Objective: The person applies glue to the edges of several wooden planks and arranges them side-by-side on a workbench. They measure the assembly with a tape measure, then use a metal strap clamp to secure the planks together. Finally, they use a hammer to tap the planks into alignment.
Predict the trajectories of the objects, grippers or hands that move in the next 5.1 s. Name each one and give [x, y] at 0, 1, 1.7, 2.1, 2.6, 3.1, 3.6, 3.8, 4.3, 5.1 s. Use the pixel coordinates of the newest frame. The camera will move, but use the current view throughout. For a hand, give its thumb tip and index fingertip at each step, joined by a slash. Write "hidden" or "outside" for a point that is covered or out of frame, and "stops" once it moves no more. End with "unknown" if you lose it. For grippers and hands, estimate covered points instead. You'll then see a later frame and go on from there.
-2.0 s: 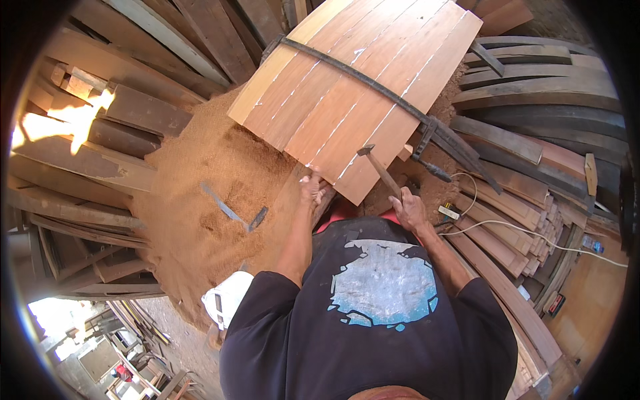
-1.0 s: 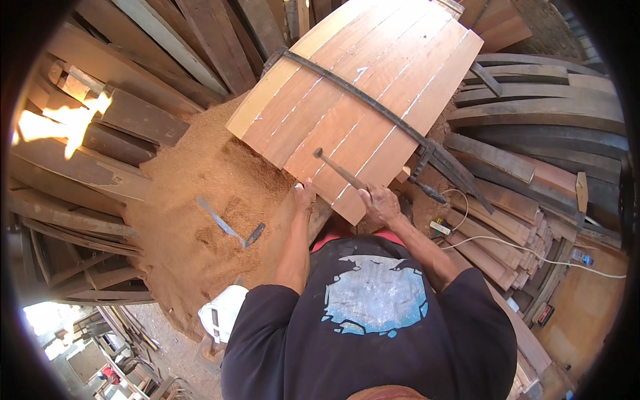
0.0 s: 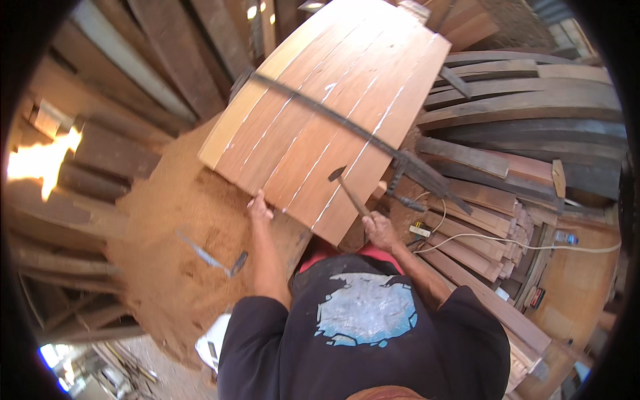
wooden-handled hammer: [353, 198] [361, 188] [356, 196] [352, 201] [359, 191] [370, 193] [355, 222] [351, 219] [350, 214] [336, 189]
left hand: [257, 190]/[257, 190] [280, 209]/[277, 207] [286, 206]/[287, 206] [294, 216]/[294, 214] [310, 223]/[305, 222] [298, 223]/[298, 225] [307, 220]/[303, 221] [305, 222]/[305, 226] [309, 221]/[308, 225] [301, 212]/[296, 212]
right hand: [363, 218]/[367, 222] [369, 213]/[371, 221] [365, 216]/[366, 222] [364, 219]/[365, 222] [369, 214]/[370, 215] [385, 206]/[383, 202] [375, 229]/[377, 223] [369, 226]/[376, 223] [369, 222]/[374, 221] [347, 201]/[351, 209]

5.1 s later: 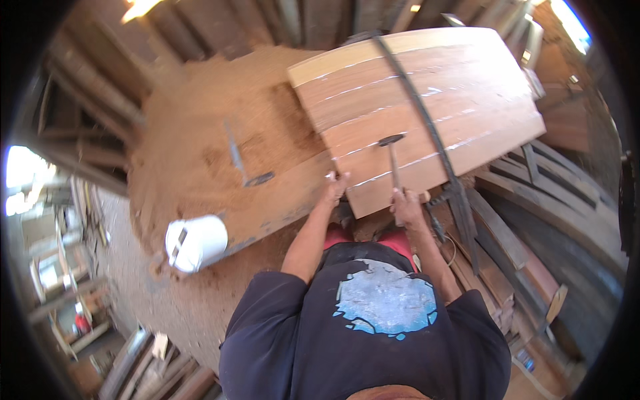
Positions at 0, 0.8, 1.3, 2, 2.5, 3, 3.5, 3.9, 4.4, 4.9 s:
wooden-handled hammer: [394, 171] [486, 169] [500, 171] [485, 168] stops
left hand: [348, 174]/[342, 173] [334, 186]/[329, 184] [319, 184]/[318, 187] [324, 187]/[324, 191] [334, 185]/[322, 184] [345, 187]/[336, 180] [345, 181]/[340, 178] [342, 182]/[340, 178] [336, 178]/[335, 176] [335, 173]/[335, 172]
right hand: [395, 189]/[393, 198] [473, 183]/[468, 186] [488, 175]/[482, 181] [467, 176]/[463, 182] [468, 175]/[464, 183] [471, 191]/[469, 192] [460, 196]/[458, 196] [451, 238]/[455, 235] [424, 254]/[422, 257] [415, 257]/[416, 257]

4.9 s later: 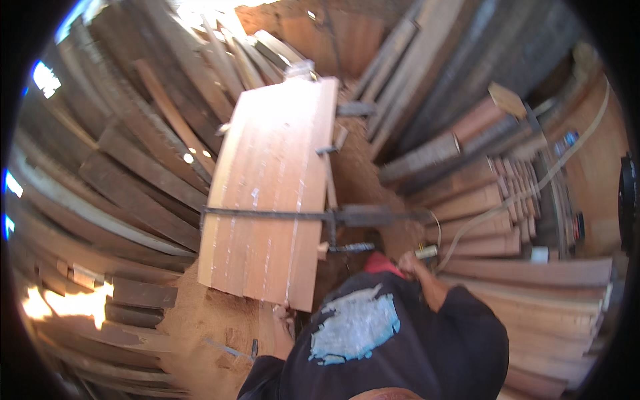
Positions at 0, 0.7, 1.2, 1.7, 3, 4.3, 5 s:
small black rectangular nail tin: [578, 227] [578, 227] [578, 227] [578, 227] [562, 227] [266, 177] [266, 181]
left hand: [285, 303]/[286, 302] [280, 306]/[284, 312] [288, 298]/[288, 305] [346, 247]/[345, 254] [306, 290]/[308, 299] [295, 312]/[293, 315] [299, 311]/[297, 313]
right hand: [396, 270]/[399, 268] [411, 282]/[413, 289] [459, 260]/[457, 264] [542, 252]/[547, 255] [560, 244]/[564, 246] [282, 175]/[281, 171] [269, 175]/[273, 174]

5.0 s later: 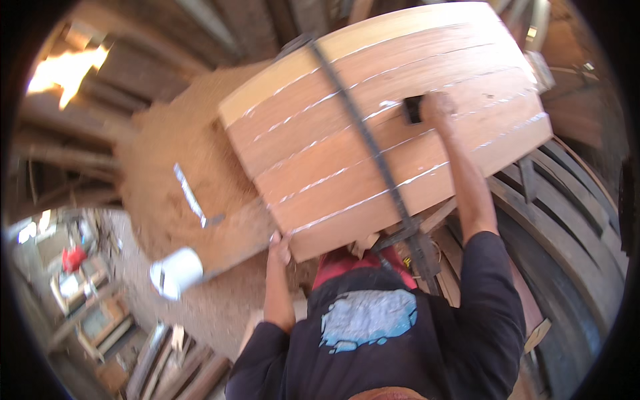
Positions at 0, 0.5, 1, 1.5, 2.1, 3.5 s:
wooden-handled hammer: [439, 213] [439, 213] [439, 213] [439, 213] [439, 213] [240, 226]
left hand: [291, 231]/[287, 223] [290, 234]/[293, 229] [278, 229]/[280, 228] [332, 205]/[322, 194] [358, 215]/[357, 209] [294, 220]/[297, 220]
right hand: [428, 101]/[431, 104] [442, 105]/[442, 100] [441, 99]/[444, 107] [427, 126]/[435, 129] [412, 196]/[412, 188] [271, 211]/[258, 200]

